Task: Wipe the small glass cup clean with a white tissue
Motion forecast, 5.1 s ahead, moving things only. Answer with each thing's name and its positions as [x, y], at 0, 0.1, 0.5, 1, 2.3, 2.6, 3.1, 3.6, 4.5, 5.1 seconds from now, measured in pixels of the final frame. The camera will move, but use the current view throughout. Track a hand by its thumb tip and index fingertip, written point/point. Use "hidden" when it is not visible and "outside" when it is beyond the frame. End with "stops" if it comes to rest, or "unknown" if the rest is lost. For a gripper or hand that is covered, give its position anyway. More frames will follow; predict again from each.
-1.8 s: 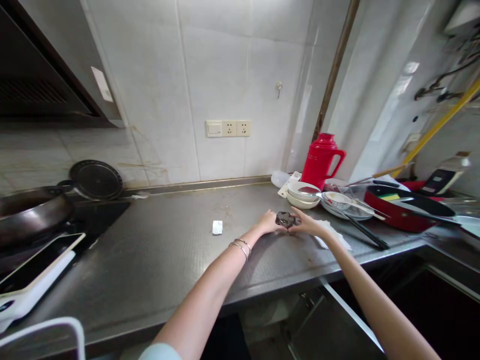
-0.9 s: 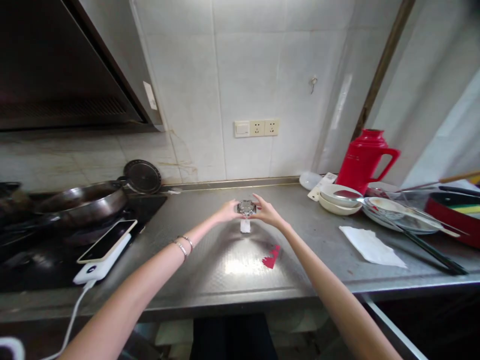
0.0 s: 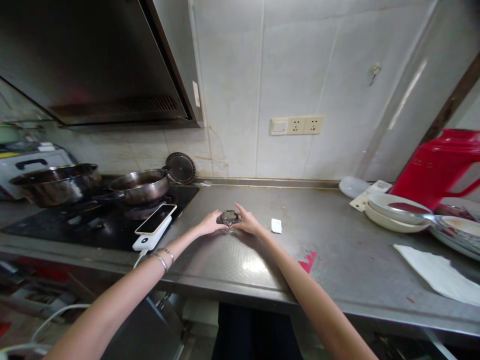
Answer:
small folded white tissue: [276, 226] [276, 226] [276, 226] [276, 226] [268, 222] [249, 230] [230, 240] [229, 228] stops
left hand: [228, 228]/[228, 215] [228, 228]/[227, 216] [227, 229]/[227, 218] [221, 210]/[223, 200] [265, 221]/[266, 222] [247, 229]/[245, 230] [226, 238]/[225, 239] [218, 227]/[219, 227] [229, 228]/[225, 216] [226, 228]/[228, 214]
right hand: [230, 229]/[235, 203] [230, 229]/[234, 203] [230, 229]/[233, 204] [267, 212]/[263, 207] [274, 206]/[264, 208] [260, 224]/[251, 219] [236, 247]/[228, 240] [238, 226]/[240, 228] [231, 232]/[231, 211] [231, 230]/[230, 212]

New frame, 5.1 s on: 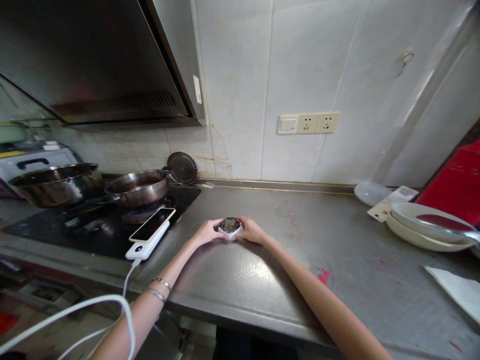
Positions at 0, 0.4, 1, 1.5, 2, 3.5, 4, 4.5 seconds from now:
small glass cup: [230, 227] [250, 221] [286, 225] stops
small folded white tissue: [230, 236] [250, 228] [286, 233] [285, 234] [284, 235] [285, 221] stops
left hand: [227, 238]/[229, 221] [246, 231]/[248, 215] [283, 235]/[282, 220] [282, 236]/[282, 220] [282, 236]/[281, 219] [283, 215]/[280, 209] stops
right hand: [232, 240]/[232, 220] [253, 233]/[252, 214] [289, 237]/[287, 218] [288, 238]/[285, 219] [289, 238]/[285, 219] [292, 218]/[293, 221] [292, 219]/[291, 223] [290, 218]/[289, 219]

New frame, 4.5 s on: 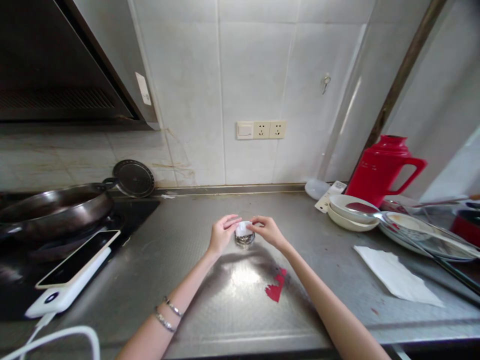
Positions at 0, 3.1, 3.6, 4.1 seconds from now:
small folded white tissue: [243, 229] [248, 237] [250, 240] [253, 238]
left hand: [239, 224]/[238, 217] [248, 244]/[243, 226] stops
right hand: [247, 226]/[248, 226] [252, 241]/[246, 238] [253, 245]/[240, 238] [252, 246]/[248, 241]

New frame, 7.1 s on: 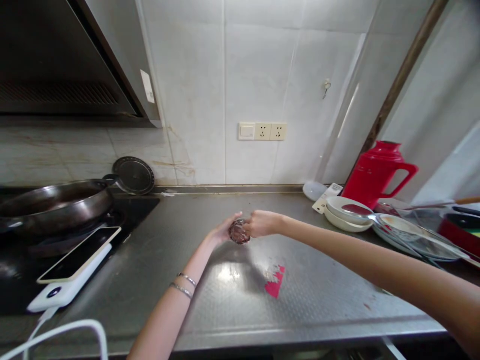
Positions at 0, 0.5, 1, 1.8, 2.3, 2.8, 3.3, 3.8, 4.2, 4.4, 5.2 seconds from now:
small glass cup: [240, 231] [236, 217] [236, 218] [238, 220] [237, 218] [237, 227] [236, 220] [236, 220] [238, 218] [239, 224] hidden
small folded white tissue: hidden [239, 217] [240, 222] [235, 226] [238, 224] [242, 233] [238, 222] [232, 223] [237, 222] [240, 224] [241, 228]
left hand: [241, 214]/[248, 225] [231, 205]/[239, 210] unknown
right hand: [247, 231]/[248, 232] [250, 223]/[245, 225] [248, 228]/[246, 229] [243, 232]/[236, 230] [238, 232]/[235, 227] [250, 231]/[246, 233] [246, 226]/[246, 229] [235, 227]/[234, 237] [243, 229]/[238, 225] [251, 229]/[247, 231] [254, 234]/[248, 235]

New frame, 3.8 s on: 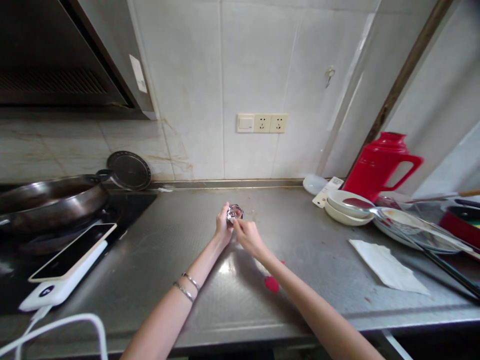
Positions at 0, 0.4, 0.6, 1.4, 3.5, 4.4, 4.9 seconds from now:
small folded white tissue: [230, 218] [235, 217] [239, 219] [240, 223] [228, 218] [239, 221] [231, 220]
right hand: [234, 222]/[233, 232] [242, 224]/[236, 220] [251, 224]/[247, 226] [253, 229]/[247, 230] [230, 230]/[229, 232] [250, 225]/[249, 228] [237, 234]/[233, 237]

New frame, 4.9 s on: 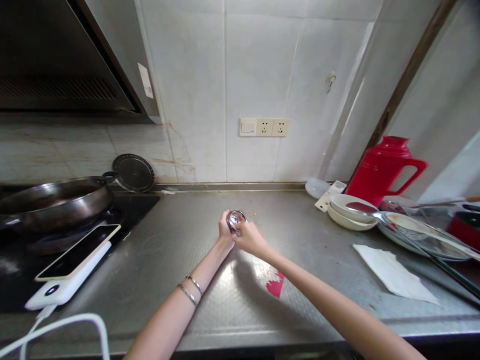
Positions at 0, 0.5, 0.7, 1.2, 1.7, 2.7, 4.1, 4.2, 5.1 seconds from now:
small glass cup: [236, 221] [238, 219] [240, 221] [238, 223] [238, 222] [233, 226] [238, 233] stops
small folded white tissue: [233, 222] [237, 222] [241, 228] [243, 224] [236, 223] [249, 213] [248, 227] [248, 225] [234, 218]
left hand: [229, 209]/[236, 214] [230, 209]/[238, 209] [230, 206]/[244, 207] [239, 210]/[245, 215] [231, 210]/[239, 215] [228, 214]/[236, 218] [235, 219]/[241, 224] [235, 219]/[243, 225] [236, 218]/[250, 232]
right hand: [238, 237]/[235, 239] [241, 230]/[237, 233] [252, 232]/[244, 232] [252, 227]/[253, 230] [242, 239]/[238, 241] [248, 215]/[247, 217] [250, 222]/[248, 215] [252, 219]/[251, 222] [239, 228]/[229, 226]

